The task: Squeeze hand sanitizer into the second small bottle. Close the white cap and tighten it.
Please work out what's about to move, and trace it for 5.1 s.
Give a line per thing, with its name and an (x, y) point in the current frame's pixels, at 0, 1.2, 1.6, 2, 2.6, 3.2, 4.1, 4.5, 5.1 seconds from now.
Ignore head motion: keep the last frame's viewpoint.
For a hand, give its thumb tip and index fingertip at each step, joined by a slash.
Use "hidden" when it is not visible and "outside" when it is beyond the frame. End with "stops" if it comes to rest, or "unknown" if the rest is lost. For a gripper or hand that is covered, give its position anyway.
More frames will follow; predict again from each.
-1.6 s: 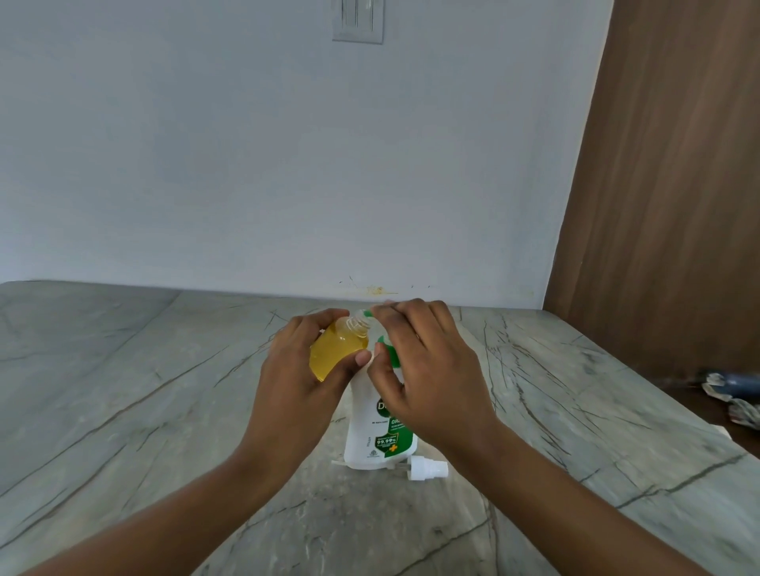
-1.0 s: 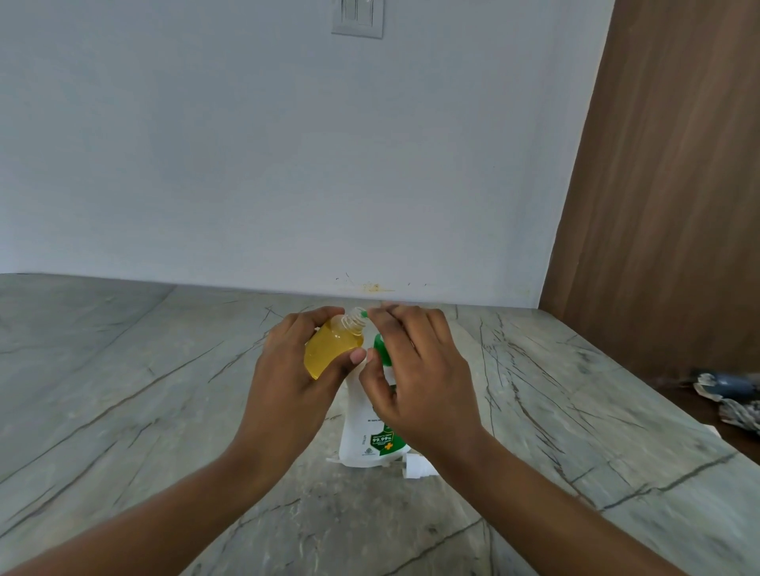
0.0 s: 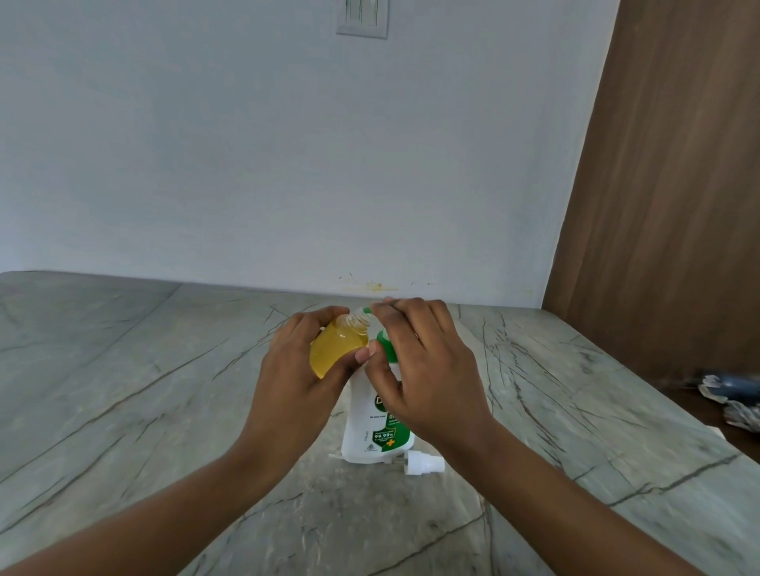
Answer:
small clear bottle of yellow liquid (white-cap bottle): (337, 346) (334, 351) (336, 347) (335, 349) (333, 349) (334, 348) (317, 349) (323, 401) (316, 500)
left hand: (368, 349)/(350, 309) (368, 351)/(347, 320) (364, 351)/(351, 315) (366, 349)/(350, 318) (363, 352)/(349, 318) (364, 351)/(351, 316) (339, 337)/(329, 314) (344, 393)/(338, 360) (339, 502)/(330, 442)
right hand: (375, 335)/(379, 305) (374, 342)/(378, 312) (374, 328)/(378, 306) (373, 338)/(377, 311) (374, 337)/(377, 307) (374, 340)/(376, 313) (380, 338)/(374, 302) (425, 341)/(420, 305) (410, 483)/(412, 438)

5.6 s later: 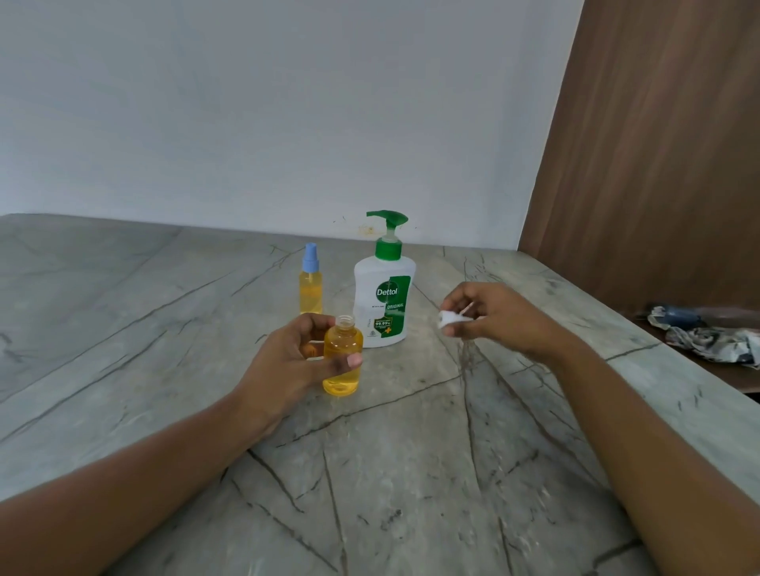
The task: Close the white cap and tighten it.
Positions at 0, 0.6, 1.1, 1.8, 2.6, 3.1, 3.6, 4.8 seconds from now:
white spray cap: (454, 319) (435, 258) (394, 253) (349, 307) (346, 314) (345, 319) (345, 319) (346, 312)
left hand: (369, 363)/(349, 327) (365, 368)/(348, 328) (365, 366)/(347, 329) (364, 363)/(349, 333) (365, 364)/(350, 335) (364, 363)/(350, 337) (365, 363)/(350, 335) (366, 364)/(341, 346)
right hand: (441, 332)/(441, 313) (427, 282)/(415, 256) (392, 276)/(371, 254) (356, 320)/(331, 306) (317, 289)/(351, 292) (312, 307)/(372, 307) (315, 316)/(369, 315) (318, 325)/(345, 309)

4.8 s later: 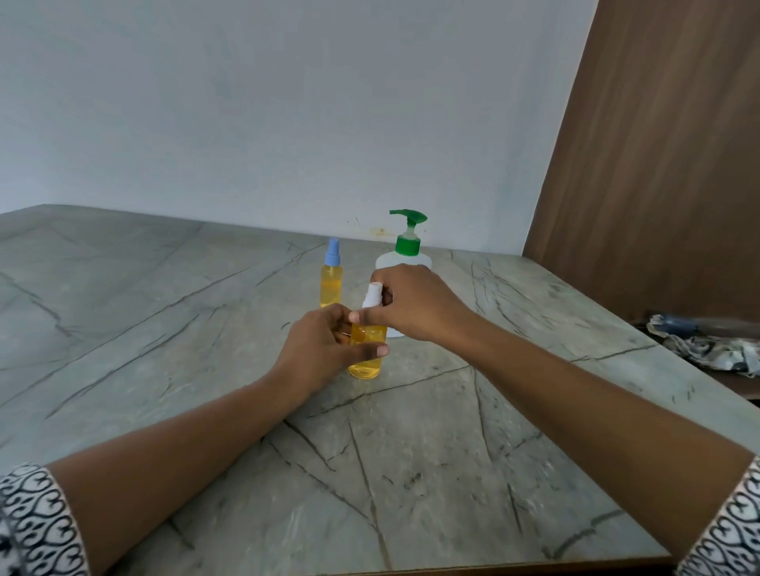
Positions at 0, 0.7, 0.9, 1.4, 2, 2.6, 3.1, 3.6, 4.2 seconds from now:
small clear bottle of yellow liquid (white-cap bottle): (367, 347) (274, 311) (279, 303) (302, 313) (301, 292) (305, 274) stops
white spray cap: (373, 298) (273, 267) (279, 262) (304, 270) (303, 253) (306, 239) stops
small yellow spray bottle with blue cap: (331, 278) (331, 278) (329, 274) (330, 299) (326, 280) (328, 263) stops
white Dettol bottle with green pump: (403, 278) (403, 278) (403, 278) (403, 278) (403, 278) (403, 278) (403, 278) (403, 278) (387, 269)
left hand: (387, 348)/(363, 332) (303, 307)/(275, 291) (304, 298)/(278, 283) (316, 322)/(300, 290) (311, 300)/(297, 272) (314, 284)/(298, 258) (314, 331)/(294, 305) (326, 345)/(305, 318) (326, 333)/(303, 307)
right hand: (345, 311)/(369, 298) (320, 298)/(351, 268) (314, 289)/(329, 279) (312, 325)/(328, 303) (312, 297)/(327, 286) (318, 279)/(332, 274) (330, 348)/(340, 314) (416, 320)/(441, 278) (378, 301)/(386, 272)

